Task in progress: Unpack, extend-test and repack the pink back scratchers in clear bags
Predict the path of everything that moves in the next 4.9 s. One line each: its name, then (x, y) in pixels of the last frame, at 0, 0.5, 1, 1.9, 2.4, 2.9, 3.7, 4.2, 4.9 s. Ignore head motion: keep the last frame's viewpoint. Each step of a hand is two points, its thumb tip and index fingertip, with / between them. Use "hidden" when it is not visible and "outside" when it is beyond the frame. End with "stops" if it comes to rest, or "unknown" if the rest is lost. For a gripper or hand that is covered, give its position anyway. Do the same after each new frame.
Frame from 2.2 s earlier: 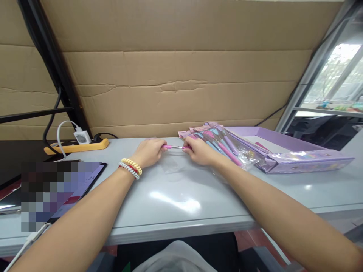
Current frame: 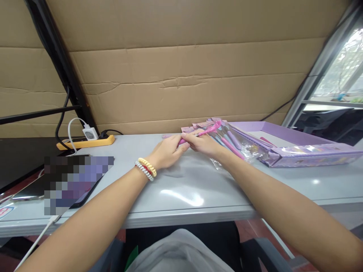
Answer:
metal back scratcher with pink claw: (193, 136) (186, 138) (185, 142) (185, 131) (188, 120) (205, 120) (210, 114) (210, 110) (211, 114)
pink handle grip: (180, 142) (171, 140) (171, 142) (172, 140) (172, 135) (186, 133) (185, 137) hidden hidden
left hand: (188, 144)/(185, 145) (185, 142)/(169, 145) (185, 147)/(166, 147) (183, 139)/(169, 147) (178, 133)/(174, 141) (188, 142)/(186, 136) (188, 142)/(187, 140) (192, 143)/(189, 135) (187, 138)/(187, 140)
right hand: (182, 134)/(186, 147) (178, 137)/(188, 147) (177, 140)/(188, 151) (185, 130)/(187, 131) (194, 113)/(195, 120) (190, 115)/(196, 121) (187, 117)/(201, 122) (184, 118)/(198, 122) (188, 119)/(201, 121)

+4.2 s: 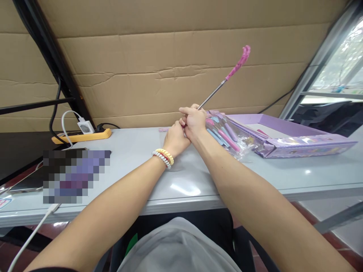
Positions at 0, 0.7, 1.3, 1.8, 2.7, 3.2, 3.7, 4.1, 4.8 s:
metal back scratcher with pink claw: (206, 100) (207, 106) (207, 100) (204, 100) (206, 102) (208, 103) (197, 95) (199, 96) (207, 100)
left hand: (189, 135)/(186, 128) (184, 131)/(184, 132) (187, 130)/(183, 119) (185, 131)/(184, 130) (185, 133)/(186, 131) (180, 132)/(182, 133) (180, 129)/(179, 124) (180, 129)/(178, 125) (181, 129)/(183, 129)
right hand: (180, 109)/(194, 114) (184, 111)/(197, 113) (181, 109)/(195, 114) (179, 112)/(194, 113) (182, 111)/(195, 116) (183, 109)/(197, 114) (180, 106)/(188, 109) (173, 109)/(189, 113) (180, 106)/(196, 112)

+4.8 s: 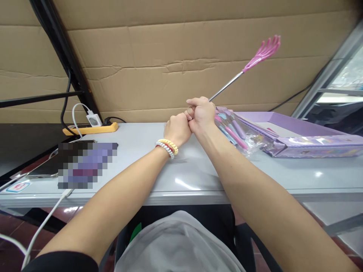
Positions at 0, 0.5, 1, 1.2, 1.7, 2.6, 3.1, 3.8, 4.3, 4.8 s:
metal back scratcher with pink claw: (216, 95) (217, 97) (217, 87) (218, 87) (224, 92) (216, 88) (220, 93) (215, 86) (216, 96) (217, 103)
left hand: (187, 124)/(189, 125) (187, 125)/(189, 125) (194, 123)/(190, 119) (191, 122)/(190, 124) (191, 122)/(193, 122) (193, 128)/(192, 129) (190, 124)/(190, 127) (196, 130)/(193, 122) (190, 124)/(191, 128) (200, 128)/(199, 129)
right hand: (188, 100)/(203, 107) (190, 100)/(204, 108) (182, 100)/(199, 105) (185, 96)/(200, 104) (194, 96)/(208, 105) (186, 102)/(203, 102) (191, 100)/(205, 104) (183, 104)/(201, 105) (190, 98)/(200, 105) (200, 103)/(212, 105)

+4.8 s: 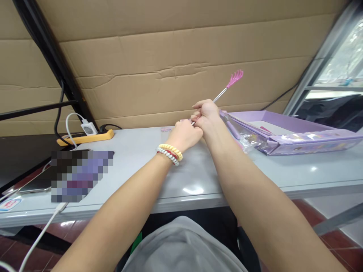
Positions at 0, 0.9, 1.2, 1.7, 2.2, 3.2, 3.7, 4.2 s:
metal back scratcher with pink claw: (210, 106) (247, 94) (207, 84) (215, 109) (195, 143) (194, 145) (195, 131) (209, 113)
pink handle grip: hidden (154, 138) (161, 123) (165, 132) (155, 131) (164, 133) stops
left hand: (195, 130)/(194, 131) (166, 127)/(165, 124) (170, 111)/(172, 108) (168, 135)/(167, 139) (157, 134)/(158, 132) (168, 135)/(173, 132) (166, 136)/(173, 135) (170, 137)/(174, 132)
right hand: (194, 106)/(206, 108) (249, 82)/(246, 94) (198, 71)/(203, 92) (212, 101)/(213, 109) (186, 144)/(190, 146) (184, 142)/(191, 146) (184, 124)/(192, 131) unknown

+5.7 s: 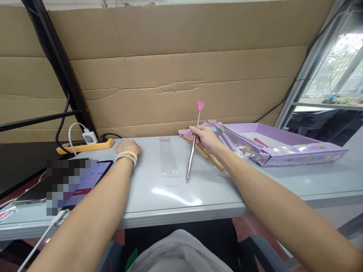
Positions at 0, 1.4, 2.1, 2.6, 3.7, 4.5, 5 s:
metal back scratcher with pink claw: (195, 139) (168, 140) (165, 137) (161, 135) (89, 163) stops
left hand: (137, 146)/(133, 146) (176, 143)/(169, 145) (165, 140)/(169, 138) (167, 136)/(167, 137) (117, 143)/(111, 142) (126, 147)/(122, 145) (130, 141)/(122, 145)
right hand: (190, 128)/(195, 136) (192, 131)/(194, 135) (190, 144)/(187, 138) (185, 137)/(188, 134) (183, 137)/(183, 139) (180, 142)/(183, 147) (180, 143)/(184, 149)

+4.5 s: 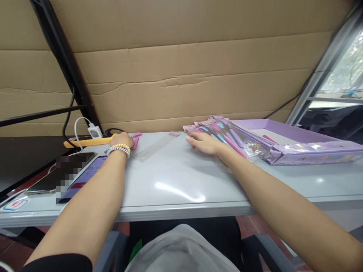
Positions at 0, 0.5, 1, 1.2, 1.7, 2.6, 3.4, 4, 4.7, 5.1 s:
metal back scratcher with pink claw: (96, 158) (94, 159) (93, 159) (96, 157) (103, 152) stops
clear plastic bag with pink header: (157, 146) (157, 146) (157, 146) (157, 146) (157, 146) (174, 149) (177, 146) (178, 149) (183, 130) (185, 137)
left hand: (131, 142)/(126, 140) (134, 136)/(126, 139) (136, 140)/(134, 138) (129, 142)/(128, 141) (133, 143)/(125, 140) (172, 161)/(161, 160) (172, 152)/(180, 149) (182, 157)/(184, 150) (186, 137)/(175, 146) (186, 146)/(184, 137)
right hand: (185, 137)/(187, 143) (185, 138)/(188, 145) (184, 139)/(188, 147) (183, 140)/(188, 148) (183, 141)/(188, 149) (184, 158)/(185, 150) (184, 154)/(191, 154) (188, 154)/(190, 148) (187, 136)/(192, 135) (183, 143)/(192, 144)

